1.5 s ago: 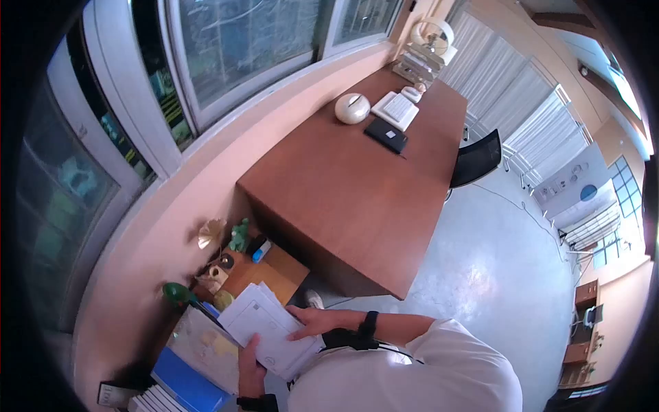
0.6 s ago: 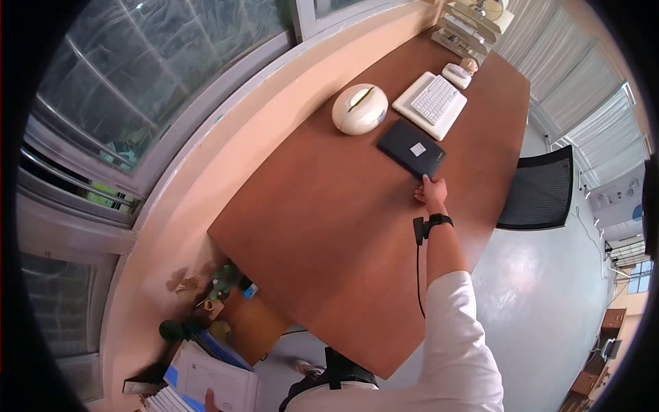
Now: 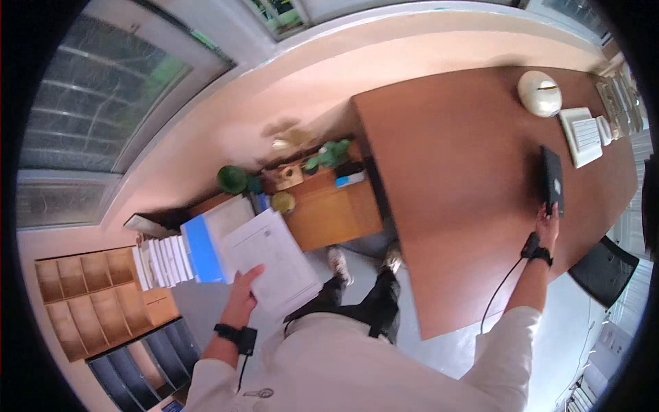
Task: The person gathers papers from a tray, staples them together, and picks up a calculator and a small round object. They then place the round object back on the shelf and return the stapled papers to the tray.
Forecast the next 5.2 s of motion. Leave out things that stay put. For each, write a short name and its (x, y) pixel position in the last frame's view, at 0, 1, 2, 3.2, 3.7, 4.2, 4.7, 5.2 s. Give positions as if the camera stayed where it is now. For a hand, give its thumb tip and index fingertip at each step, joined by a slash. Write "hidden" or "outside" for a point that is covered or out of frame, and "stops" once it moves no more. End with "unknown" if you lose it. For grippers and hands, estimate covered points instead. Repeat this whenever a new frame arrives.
stack of white printed papers: (270, 266) (352, 219) (353, 249) hidden hidden hidden hidden hidden
black notebook with white label: (552, 181) (380, 246) (353, 218) (353, 218) hidden hidden hidden hidden
left hand: (262, 267)/(258, 256) (352, 221)/(353, 215) (279, 270)/(282, 270) (490, 379)/(492, 370) unknown
right hand: (553, 204)/(548, 205) (410, 284)/(415, 275) (348, 259)/(350, 261) (466, 398)/(464, 393) unknown

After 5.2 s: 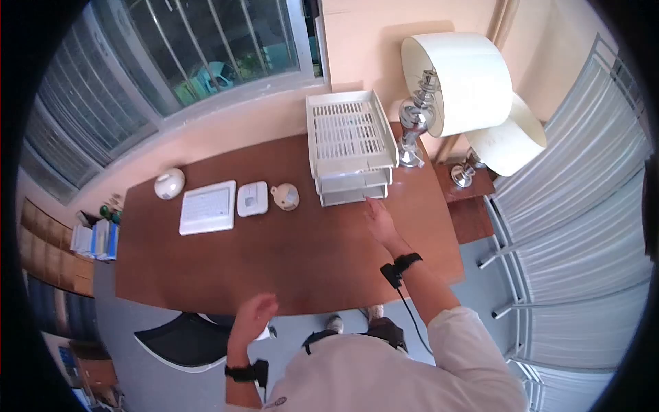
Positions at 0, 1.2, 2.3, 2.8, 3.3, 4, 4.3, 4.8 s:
left hand: (277, 311)/(274, 303) (282, 336)/(283, 333) (293, 353)/(291, 351) (295, 354)/(293, 352) (296, 359)/(295, 357) (296, 358)/(295, 355) (295, 357)/(294, 355) (308, 273)/(311, 272)
right hand: (366, 215)/(368, 201) (364, 160)/(361, 154) (361, 171)/(358, 163) (357, 168)/(356, 160) (354, 181)/(352, 175) (356, 180)/(354, 175) (353, 180)/(351, 172) (377, 195)/(382, 182)

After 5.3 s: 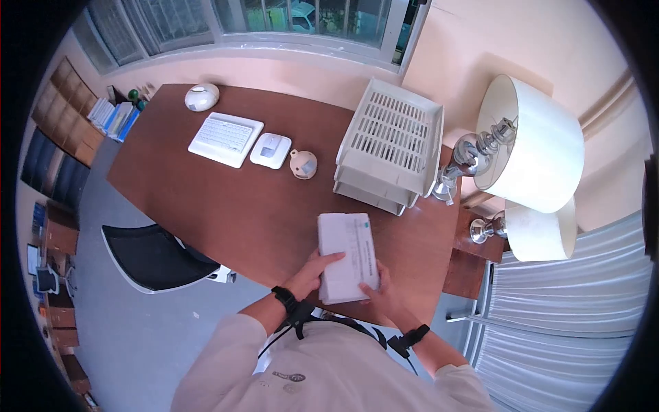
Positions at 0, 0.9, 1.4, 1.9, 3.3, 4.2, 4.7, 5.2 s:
thick bundle of papers with binder clips: (347, 256) (230, 297) (231, 302) (238, 280) (161, 280) (165, 301) (113, 265) (94, 214)
beige desktop calculator: hidden hidden hidden (324, 253) (124, 264) (143, 295) (99, 261) (85, 208)
small round cream ceramic ornament: (303, 164) (303, 164) (303, 164) (303, 164) (305, 168) (196, 172) (140, 155) (132, 155)
left hand: (341, 253)/(342, 246) (219, 315)/(225, 301) (221, 318)/(227, 301) (226, 282)/(232, 275) (108, 286)/(123, 267) (133, 311)/(138, 293) (94, 273)/(99, 262) (78, 216)/(85, 208)
right hand: (363, 284)/(373, 262) (378, 201)/(380, 193) (377, 197)/(380, 189) (353, 276)/(349, 273) (298, 172)/(298, 150) (193, 182)/(187, 156) (138, 163)/(136, 149) (127, 160)/(131, 148)

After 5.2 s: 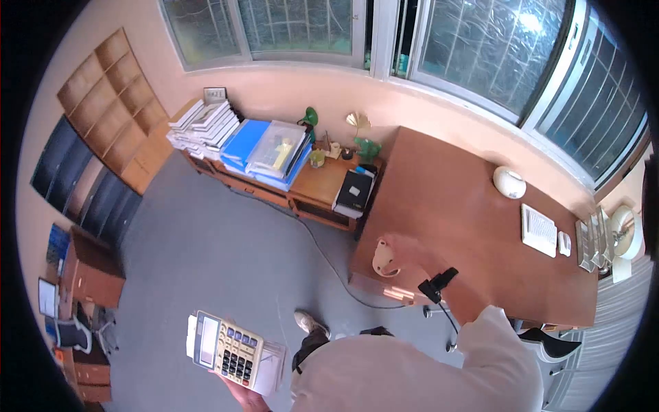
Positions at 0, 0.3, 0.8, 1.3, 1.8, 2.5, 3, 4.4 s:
thick bundle of papers with binder clips: (267, 369) (220, 281) (215, 182) (216, 179) (216, 177) (232, 156) (262, 142) (259, 150)
beige desktop calculator: (228, 349) (194, 247) (204, 178) (206, 168) (208, 166) (225, 160) (249, 158) (246, 168)
small round cream ceramic ornament: (386, 257) (346, 210) (325, 171) (308, 179) (302, 174) stops
left hand: (210, 369)/(224, 347) (172, 258)/(192, 251) (179, 192)/(193, 196) (192, 176)/(199, 182) (192, 174)/(198, 179) (212, 160)/(223, 167) (240, 148)/(249, 157) (239, 158)/(247, 163)
right hand: (386, 270)/(381, 241) (340, 219)/(348, 195) (318, 176)/(330, 163) (305, 184)/(315, 171) (296, 180)/(307, 167) (293, 166)/(301, 162) (260, 148)/(265, 150) (262, 143)/(266, 144)

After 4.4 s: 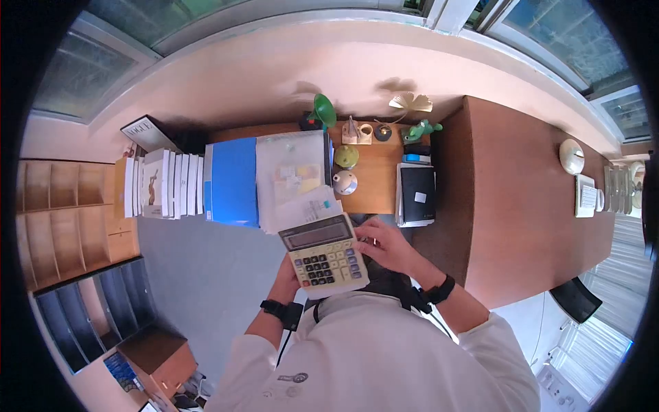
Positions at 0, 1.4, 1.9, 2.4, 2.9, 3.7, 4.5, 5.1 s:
thick bundle of papers with binder clips: (311, 211) (286, 253) (319, 202) (275, 257) (267, 287) (387, 228) (418, 194) (418, 197)
beige desktop calculator: (324, 256) (303, 291) (337, 242) (379, 213) (360, 191) stops
small round cream ceramic ornament: (345, 182) (379, 153) stops
left hand: (296, 244)/(311, 241) (272, 272)/(287, 268) (301, 230)/(310, 227) (250, 257)/(265, 251) (240, 283)/(257, 275) (368, 218)/(369, 218) (312, 259)/(310, 256) (303, 270)/(301, 258)
right hand: (361, 239)/(355, 228) (380, 165)/(384, 141) (373, 226)/(360, 226) (403, 214)/(394, 213) (378, 187)/(377, 187) (413, 237)/(406, 220) (422, 194)/(435, 183) (403, 264)/(409, 254)

